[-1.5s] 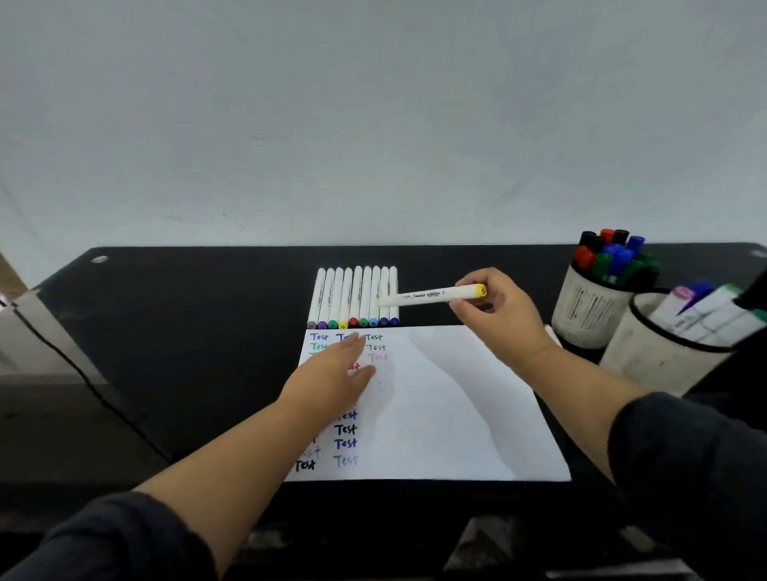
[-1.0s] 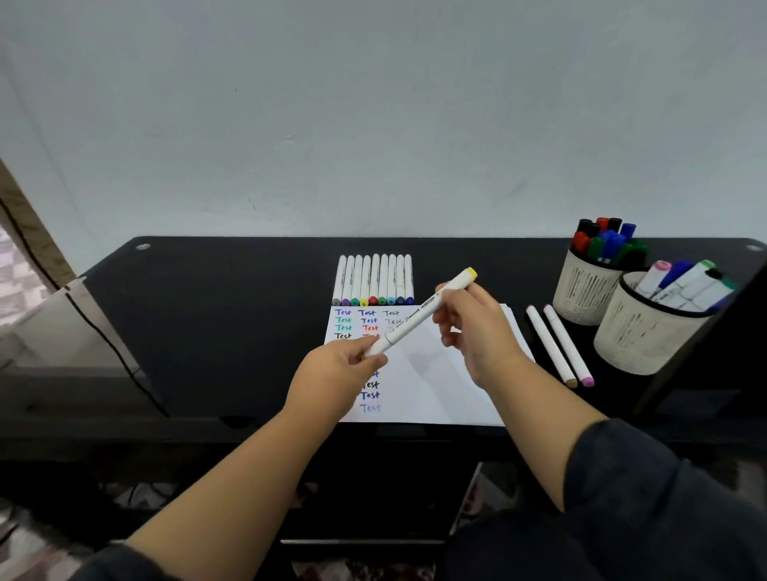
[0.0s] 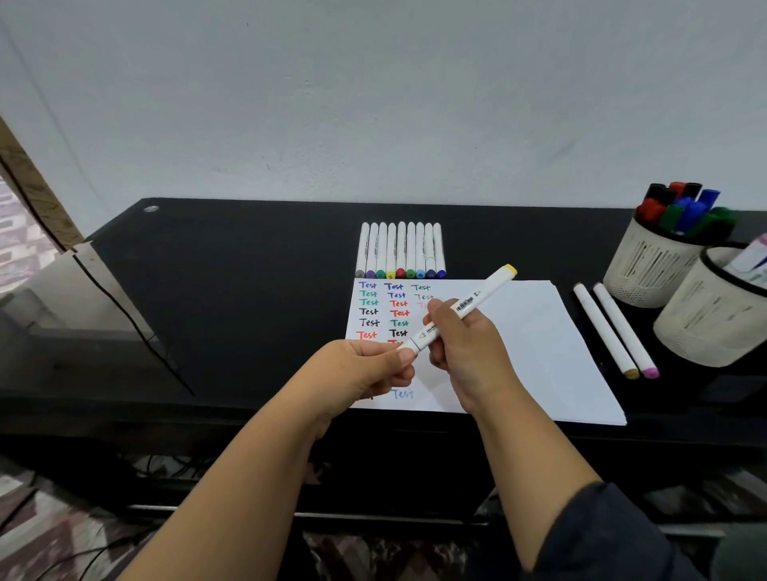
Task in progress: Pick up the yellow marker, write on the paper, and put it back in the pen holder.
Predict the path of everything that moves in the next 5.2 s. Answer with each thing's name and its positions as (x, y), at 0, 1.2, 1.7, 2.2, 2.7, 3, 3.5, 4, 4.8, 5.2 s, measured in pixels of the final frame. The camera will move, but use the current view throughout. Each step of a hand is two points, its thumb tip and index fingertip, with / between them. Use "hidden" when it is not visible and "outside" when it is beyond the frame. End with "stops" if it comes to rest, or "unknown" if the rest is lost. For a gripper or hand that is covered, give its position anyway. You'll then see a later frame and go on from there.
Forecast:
white marker with yellow end: (455, 311) (484, 275) (472, 284) (478, 285) (494, 280) (488, 290) (483, 293) (485, 293) (491, 290) (504, 286)
white cap of yellow marker: (405, 349) (383, 299) (373, 300) (372, 301) (372, 303) stops
left hand: (415, 350)/(418, 364) (390, 293)/(383, 282) (378, 294)/(372, 287) (377, 297)/(372, 291) (377, 299)/(373, 291) stops
right hand: (429, 300)/(422, 320) (442, 269)/(451, 280) (437, 282)/(450, 294) (444, 288)/(457, 296) (448, 278)/(448, 278) (446, 284)/(462, 293) (446, 289)/(462, 299) (452, 291)/(468, 297) (460, 293)/(474, 296) (467, 263)/(470, 283)

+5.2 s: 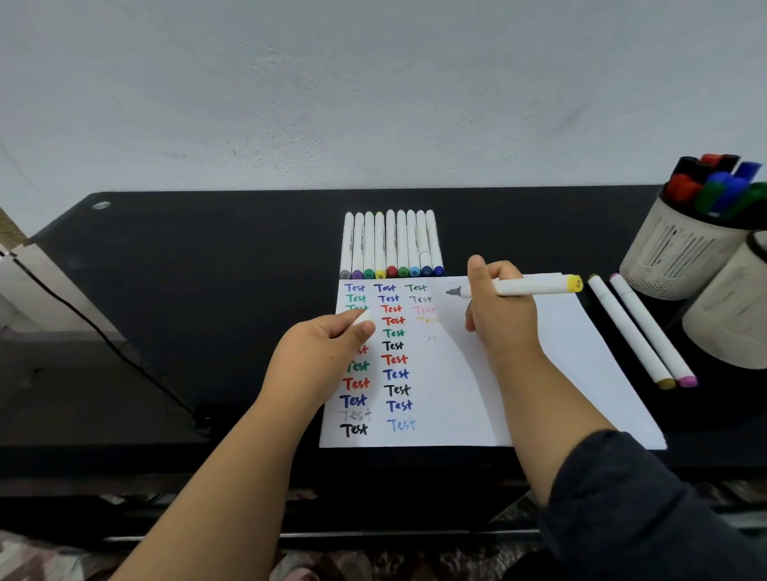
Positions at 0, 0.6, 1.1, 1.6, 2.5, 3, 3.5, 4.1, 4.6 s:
white marker with yellow end: (515, 286) (532, 281) (490, 298) (472, 311) (498, 311) outside outside outside outside
white cap of yellow marker: (361, 319) (381, 330) (403, 342) (397, 336) hidden hidden hidden hidden hidden
left hand: (370, 315)/(361, 302) (392, 332)/(390, 319) (419, 342)/(423, 327) (406, 341)/(402, 318) (464, 316)/(452, 283) (551, 300)/(535, 286) (523, 344)/(508, 313) stops
right hand: (470, 260)/(476, 284) (473, 274)/(504, 289) (419, 296)/(449, 315) (410, 306)/(443, 321) (485, 331)/(499, 308) outside outside outside outside

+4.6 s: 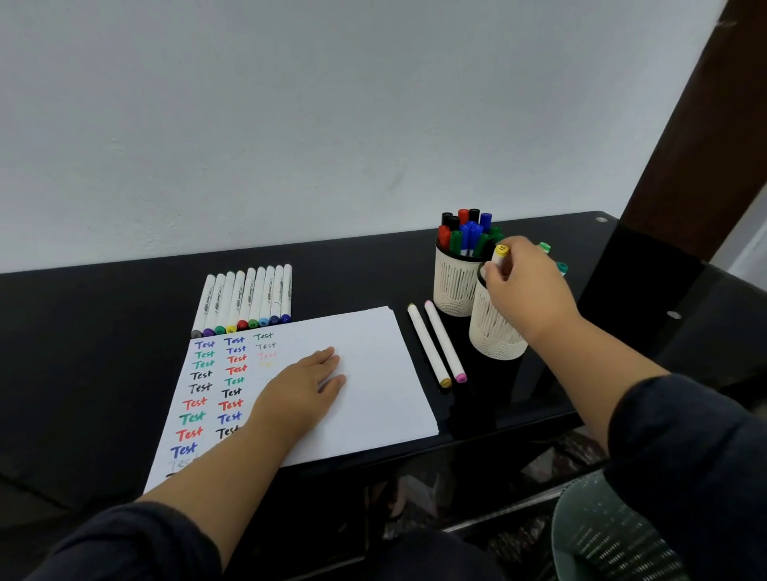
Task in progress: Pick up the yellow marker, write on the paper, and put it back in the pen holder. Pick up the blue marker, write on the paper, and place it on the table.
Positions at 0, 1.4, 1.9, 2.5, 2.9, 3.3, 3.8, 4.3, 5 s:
white marker with bright blue ends: (286, 292) (286, 292) (286, 292) (304, 286) (270, 338) (249, 368) (272, 370) (275, 369) (309, 353)
white cap of bright blue marker: hidden hidden hidden hidden (214, 348) (182, 393) (204, 397) (208, 407) (206, 407)
left hand: (340, 370)/(336, 346) (239, 374)/(240, 343) (233, 372)/(237, 341) (231, 376)/(236, 344) (217, 366)/(191, 326) (179, 392)/(176, 360) (201, 409)/(201, 388) (207, 391)/(211, 359) (200, 401)/(211, 402)
right hand: (490, 256)/(496, 248) (334, 316)/(339, 310) (293, 309)/(273, 299) (294, 295)/(310, 274) (298, 330)/(283, 325) (275, 361)/(271, 335) (234, 356)/(225, 375) (237, 361)/(227, 382) (277, 348)/(266, 362)

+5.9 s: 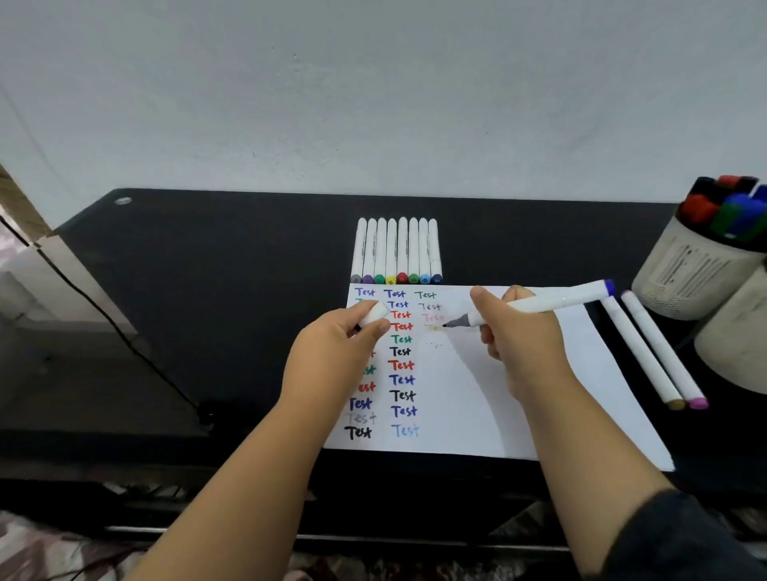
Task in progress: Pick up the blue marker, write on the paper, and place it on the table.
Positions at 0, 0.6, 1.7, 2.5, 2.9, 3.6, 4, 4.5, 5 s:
white marker with bright blue ends: (530, 305) (497, 309) (511, 309) (520, 310) (496, 313) (484, 320) (473, 320) (447, 338) (560, 313)
white cap of bright blue marker: (374, 314) (379, 326) (382, 334) (393, 340) (407, 347) (402, 339) (397, 335) (385, 332) (507, 275)
left hand: (384, 310)/(367, 286) (385, 323)/(376, 298) (390, 332)/(383, 306) (403, 343)/(407, 319) (420, 358)/(426, 326) (417, 347)/(414, 319) (409, 339)/(412, 313) (392, 336)/(402, 316) (410, 355)/(395, 318)
right hand: (476, 289)/(501, 314) (454, 301)/(476, 318) (471, 309)/(489, 321) (468, 302)/(493, 316) (436, 304)/(459, 320) (420, 303)/(451, 318) (415, 298)/(441, 323) (458, 334)/(460, 318) (577, 330)/(572, 321)

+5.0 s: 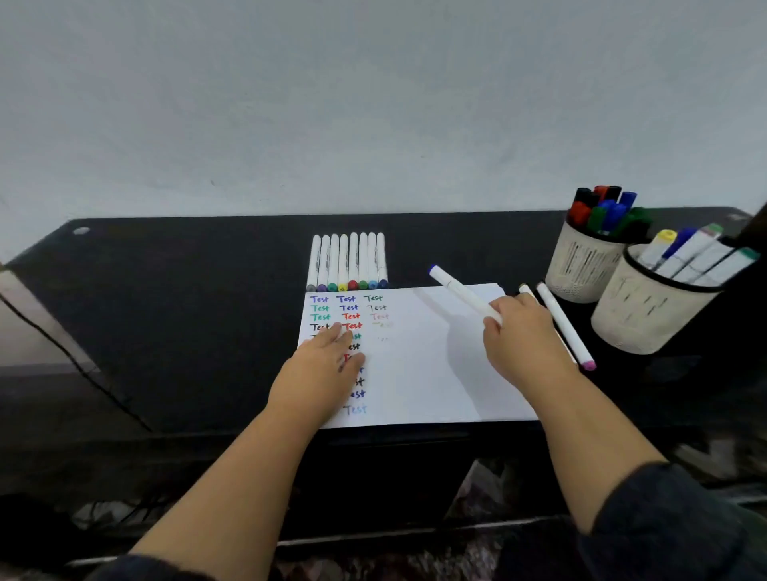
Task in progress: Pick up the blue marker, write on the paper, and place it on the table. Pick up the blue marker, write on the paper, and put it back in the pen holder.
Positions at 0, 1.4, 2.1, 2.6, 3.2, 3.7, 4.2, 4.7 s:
white marker with bright blue ends: (472, 300) (533, 321) (525, 328) stops
white marker with dark blue ends: (381, 260) (381, 260) (381, 260) (384, 258) (416, 280) (395, 318) (379, 325) (362, 316)
white cap of bright blue marker: (441, 276) (513, 295) stops
white cap of dark blue marker: hidden hidden hidden hidden hidden (432, 293) (430, 310) (389, 373)
left hand: (359, 349)/(347, 319) (356, 347)/(349, 320) (358, 342)/(355, 313) (357, 343)/(355, 312) (354, 344)/(353, 316) (365, 346)/(355, 318) (329, 335)/(327, 319) (372, 357)/(371, 343)
right hand: (492, 315)/(491, 309) (516, 335)/(508, 314) (420, 280)/(402, 258) (398, 275)/(376, 266) (428, 294)/(420, 284) (379, 338)/(354, 319) (376, 341)/(367, 318) (340, 308)/(350, 297)

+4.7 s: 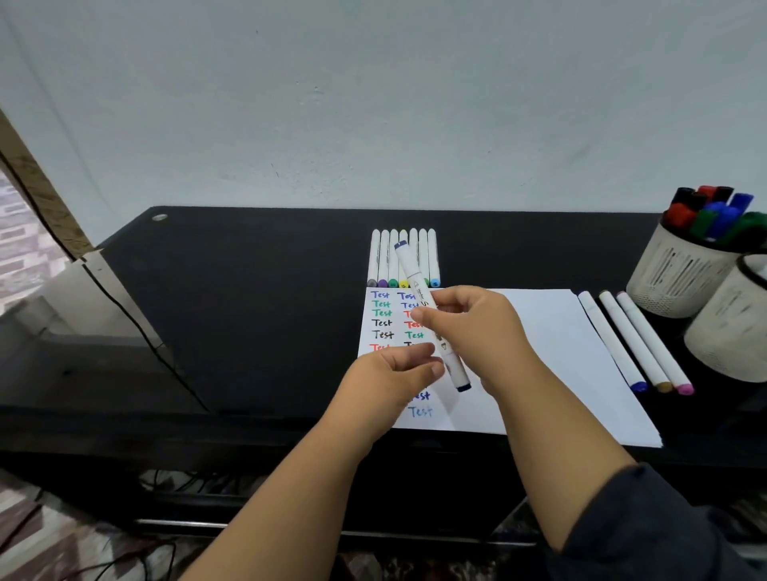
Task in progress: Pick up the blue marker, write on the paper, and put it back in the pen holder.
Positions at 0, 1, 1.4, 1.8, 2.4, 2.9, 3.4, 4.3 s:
white marker with dark blue ends: (431, 315) (452, 306) (457, 301) (458, 300) (498, 294) (518, 305) (501, 306) (513, 307)
white cap of dark blue marker: (459, 377) (424, 358) (423, 355) (418, 348) (394, 335) (396, 329) stops
left hand: (444, 360)/(442, 344) (438, 359)/(445, 356) (428, 355)/(438, 369) (421, 347)/(431, 363) (401, 337)/(396, 323) (400, 326)/(389, 314) stops
right hand: (411, 306)/(420, 295) (425, 291)/(422, 299) (432, 291)/(426, 299) (437, 287)/(434, 295) (469, 278)/(463, 293) (478, 298)/(497, 312) (464, 300)/(481, 313) (479, 310)/(498, 314)

